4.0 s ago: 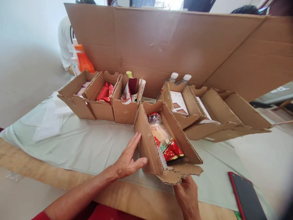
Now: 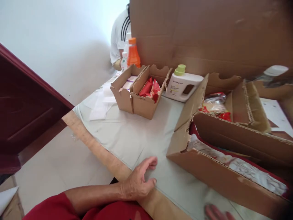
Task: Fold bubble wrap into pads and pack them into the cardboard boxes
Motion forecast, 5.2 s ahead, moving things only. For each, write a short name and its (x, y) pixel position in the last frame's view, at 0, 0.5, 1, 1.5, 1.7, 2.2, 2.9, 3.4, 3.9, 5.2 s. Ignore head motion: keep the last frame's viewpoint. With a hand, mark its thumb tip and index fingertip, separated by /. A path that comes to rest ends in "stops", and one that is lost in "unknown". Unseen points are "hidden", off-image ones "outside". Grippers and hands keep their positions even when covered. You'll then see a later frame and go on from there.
bubble wrap piece: hidden (108, 100) (118, 127) (154, 167) (151, 162) (174, 188) (188, 198) (183, 194) (171, 195) (148, 154)
left hand: (154, 183)/(158, 159) (108, 105)/(110, 100) (118, 142)/(121, 141) (139, 159)/(143, 152) (136, 151)/(137, 143) (143, 167)/(145, 149) (161, 170)/(163, 170) (152, 163)/(153, 158) (145, 159)/(146, 149) (139, 165)/(143, 150)

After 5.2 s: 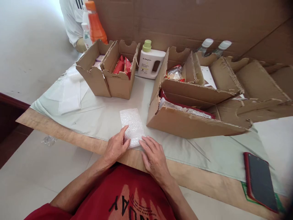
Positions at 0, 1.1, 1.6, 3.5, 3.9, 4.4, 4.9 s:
cardboard box with white and maroon pouch: (195, 114) (195, 114) (195, 114) (195, 114) (214, 133) (231, 127) (134, 109)
bubble wrap piece: (132, 127) (132, 139) (132, 135) (143, 75) stops
left hand: (127, 139)/(128, 126) (124, 145)/(127, 137) (117, 140)/(114, 130) (157, 120)/(148, 97) (175, 139)/(166, 113) (176, 134)/(167, 109) (122, 130)/(108, 116)
right hand: (146, 151)/(138, 142) (141, 147)/(137, 142) (138, 140)/(135, 136) (231, 136)/(243, 121) (221, 154)/(217, 142) (228, 151)/(223, 154) (159, 105)/(165, 92)

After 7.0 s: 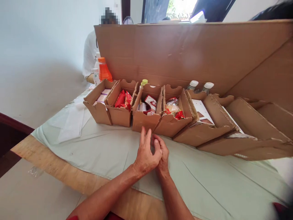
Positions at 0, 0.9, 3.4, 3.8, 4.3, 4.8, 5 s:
cardboard box with red snack bags: (123, 104) (124, 150) (195, 147) stops
bubble wrap piece: (72, 124) (72, 124) (95, 146) (143, 175) (156, 178) (149, 177) (152, 181)
left hand: (158, 146)/(151, 129) (87, 166)/(82, 151) (112, 156)/(117, 148) (133, 180)/(140, 173) (122, 167)/(126, 163) (114, 161)/(112, 160) (117, 162)/(116, 154)
right hand: (156, 140)/(152, 136) (146, 178)/(142, 173) (158, 188)/(161, 174) (178, 205)/(175, 194) (195, 200)/(190, 192) (188, 188)/(190, 184) (194, 193)/(194, 190)

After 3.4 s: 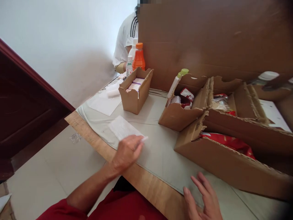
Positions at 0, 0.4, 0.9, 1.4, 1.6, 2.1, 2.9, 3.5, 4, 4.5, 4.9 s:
bubble wrap piece: (126, 131) (172, 170) (184, 179) (176, 175) (181, 180) (194, 184) (185, 179) (159, 175) (157, 170) (161, 152) (161, 150)
left hand: (142, 143)/(146, 138) (160, 171)/(168, 167) (147, 156)/(151, 154) (140, 149)/(137, 147) (143, 150)/(142, 143) (166, 163)/(166, 153) (151, 151)/(148, 142) (147, 128)/(150, 123) (160, 141)/(165, 130) (148, 161)/(151, 149) (146, 156)/(151, 145)
right hand: (188, 188)/(192, 176) (214, 214)/(212, 201) (236, 219)/(227, 207) (227, 203)/(228, 199) (237, 211)/(235, 208) (197, 186)/(195, 175) (247, 207)/(244, 199) outside/(182, 194) (155, 214)/(147, 207) (178, 183)/(175, 169) (163, 185)/(158, 172)

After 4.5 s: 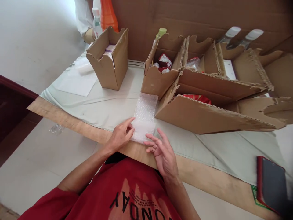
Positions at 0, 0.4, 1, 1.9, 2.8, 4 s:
bubble wrap piece: (144, 119) (144, 117) (141, 123) (139, 128) (145, 144) (236, 106)
left hand: (133, 129)/(135, 119) (131, 126)/(135, 116) (132, 132)/(135, 125) (132, 136)/(136, 127) (142, 144)/(141, 129) (152, 132)/(156, 128)
right hand: (158, 139)/(157, 130) (148, 145)/(143, 136) (150, 142)/(147, 135) (146, 139)/(143, 133) (154, 150)/(155, 138) outside/(285, 98)

